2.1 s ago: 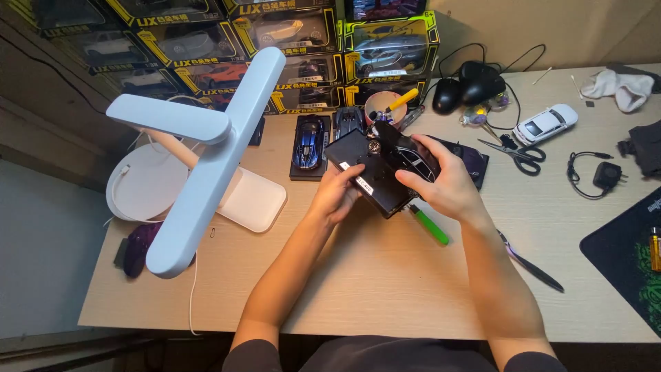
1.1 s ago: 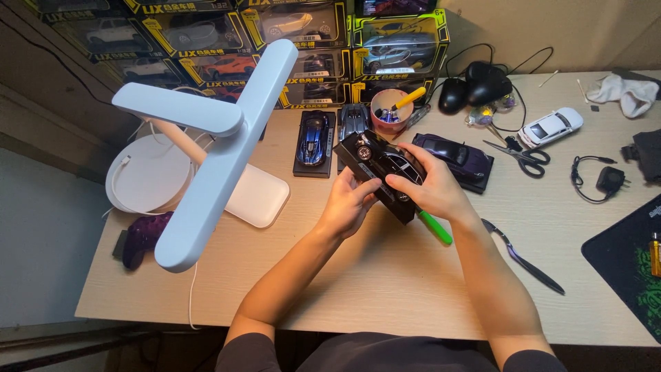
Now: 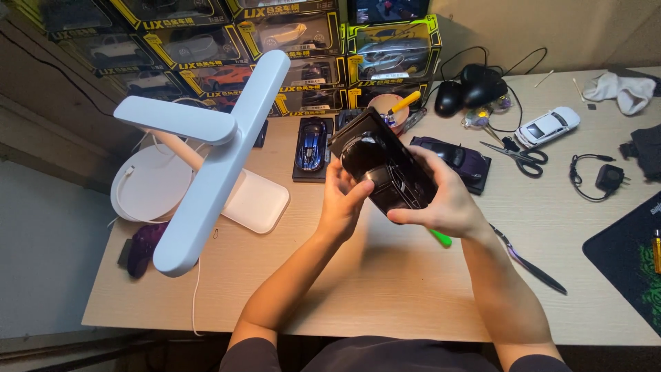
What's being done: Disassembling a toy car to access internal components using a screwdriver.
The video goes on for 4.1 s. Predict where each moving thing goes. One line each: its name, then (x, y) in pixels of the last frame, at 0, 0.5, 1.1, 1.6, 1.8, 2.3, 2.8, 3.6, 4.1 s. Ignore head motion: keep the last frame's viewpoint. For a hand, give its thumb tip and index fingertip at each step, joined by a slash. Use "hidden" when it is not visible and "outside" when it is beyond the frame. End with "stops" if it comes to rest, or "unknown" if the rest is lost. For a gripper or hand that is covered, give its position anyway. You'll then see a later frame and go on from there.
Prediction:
black toy car: (382, 176) (339, 190) (325, 177) hidden hidden hidden hidden (357, 199) (361, 202)
black plastic display base: (390, 157) (357, 173) (351, 165) (324, 149) (336, 154) (347, 165) (369, 181) (385, 196) (391, 201)
small black thumb screw: hidden hidden hidden (403, 209) (405, 209) (409, 191) (408, 199) (377, 209) hidden
left hand: (372, 183)/(352, 160) (380, 204)/(350, 161) (351, 182)/(348, 161) (296, 147)/(326, 133) (307, 147)/(340, 137) (320, 162)/(355, 151) (345, 178)/(381, 169) (371, 203)/(387, 186) (373, 207)/(393, 194)
right hand: (389, 220)/(404, 148) (358, 214)/(373, 178) (362, 241)/(371, 186) (429, 197)/(427, 193) (403, 211)/(402, 206) (410, 196)/(411, 195) (413, 201)/(410, 194) (382, 202)/(387, 201) (380, 207)/(393, 209)

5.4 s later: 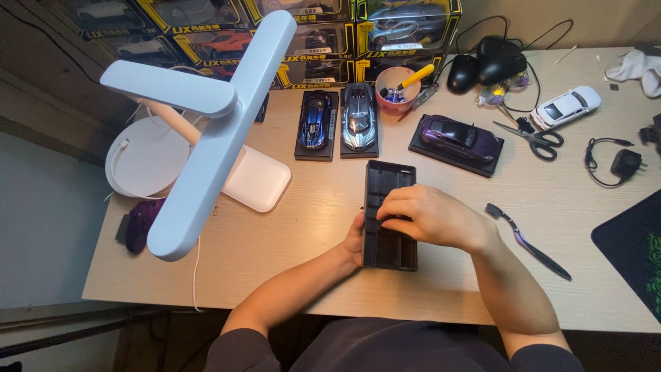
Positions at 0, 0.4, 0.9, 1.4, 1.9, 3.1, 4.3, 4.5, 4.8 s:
left hand: (356, 200)/(401, 200) (360, 200)/(403, 202) (360, 205)/(401, 208) (359, 208)/(398, 211) (360, 209)/(398, 214) (361, 213)/(395, 220) (361, 213)/(398, 219) stops
right hand: (381, 221)/(383, 222) (378, 225)/(387, 226) (381, 224)/(400, 229) (381, 230)/(389, 227) (380, 224)/(387, 225) (380, 228)/(389, 229) (384, 229)/(388, 228) (383, 227)/(395, 230) (381, 229)/(389, 225)

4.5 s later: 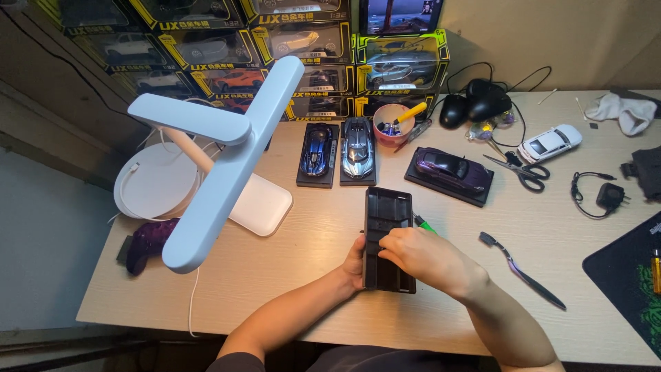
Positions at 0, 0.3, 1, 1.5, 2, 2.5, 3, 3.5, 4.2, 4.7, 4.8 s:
black plastic display base: (389, 240) (391, 240) (390, 241) (391, 242) (390, 242) (391, 242) (392, 244) (392, 242) (392, 264) (392, 256) (385, 245)
left hand: (360, 236)/(397, 241) (361, 238)/(399, 242) (361, 238)/(400, 241) (362, 240)/(398, 243) (361, 238)/(400, 240) (362, 239)/(399, 242) (362, 241)/(399, 244) (359, 239)/(397, 240) (321, 230)/(362, 227) (319, 216)/(365, 208) (318, 213)/(363, 206)
right hand: (382, 252)/(393, 255) (380, 253)/(387, 250) (385, 255)/(389, 252) (383, 252)/(392, 257) (385, 257)/(389, 256) (379, 253)/(390, 250) (378, 248)/(400, 258) (380, 250)/(398, 255) (384, 269)/(388, 267) (376, 266)/(380, 259) (375, 253)/(371, 248)

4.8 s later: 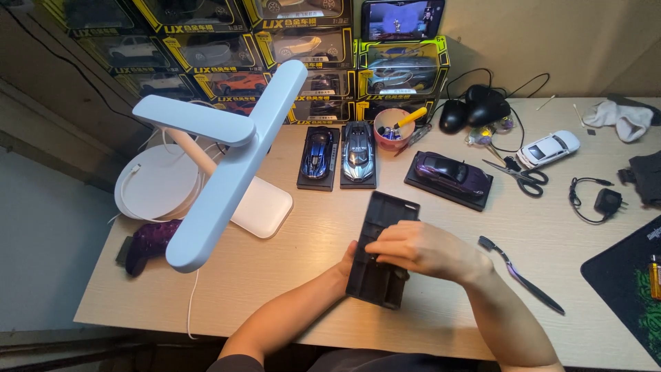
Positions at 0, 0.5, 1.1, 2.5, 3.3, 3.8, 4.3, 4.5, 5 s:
black plastic display base: (383, 250) (354, 216) (367, 225) (368, 224) (369, 221) (374, 229) stops
small black thumb screw: (373, 258) (347, 224) (360, 236) (361, 235) (362, 232) (368, 240) stops
small black thumb screw: (385, 216) (384, 218) (401, 187) (380, 201) (370, 207) (378, 212) stops
left hand: (316, 217)/(361, 210) (325, 210)/(366, 203) (337, 218)/(378, 209) (340, 223)/(378, 214) (311, 231)/(348, 223) (310, 239)/(348, 230) (309, 244)/(346, 235) stops
right hand: (374, 257)/(369, 252) (390, 236)/(388, 223) (406, 193)/(402, 188) (385, 203)/(382, 202) (375, 203)/(376, 208) (382, 213)/(378, 207) (382, 215)/(375, 211) (385, 217)/(377, 214) (379, 212)/(378, 212)

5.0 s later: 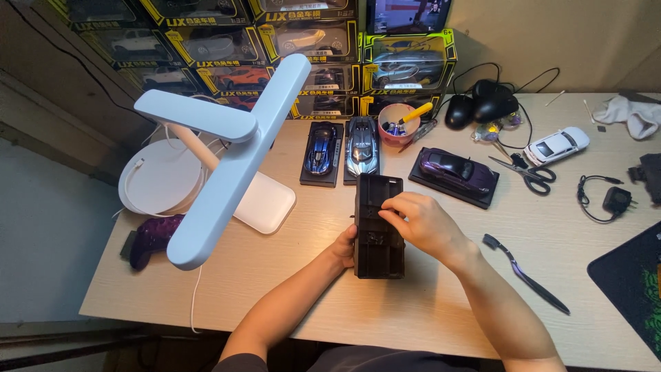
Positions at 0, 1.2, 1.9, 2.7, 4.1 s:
right hand: (383, 209)/(382, 209) (386, 212)/(398, 221) (386, 213)/(396, 216) (386, 215)/(397, 220) (383, 214)/(385, 213)

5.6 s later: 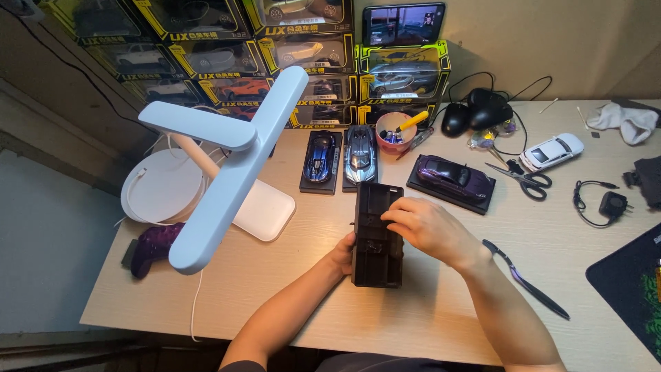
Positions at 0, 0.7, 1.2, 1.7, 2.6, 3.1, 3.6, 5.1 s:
black toy car: hidden hidden hidden hidden hidden hidden (317, 234) (252, 270)
black plastic display base: hidden hidden hidden hidden hidden (340, 207) (319, 245) (252, 273)
right hand: (389, 224)/(386, 219) (389, 225)/(385, 220) (384, 221)/(389, 216) (384, 222)/(390, 219) (383, 221)/(392, 218) (443, 204)/(447, 187) (475, 224)/(478, 212) (527, 227)/(529, 207)

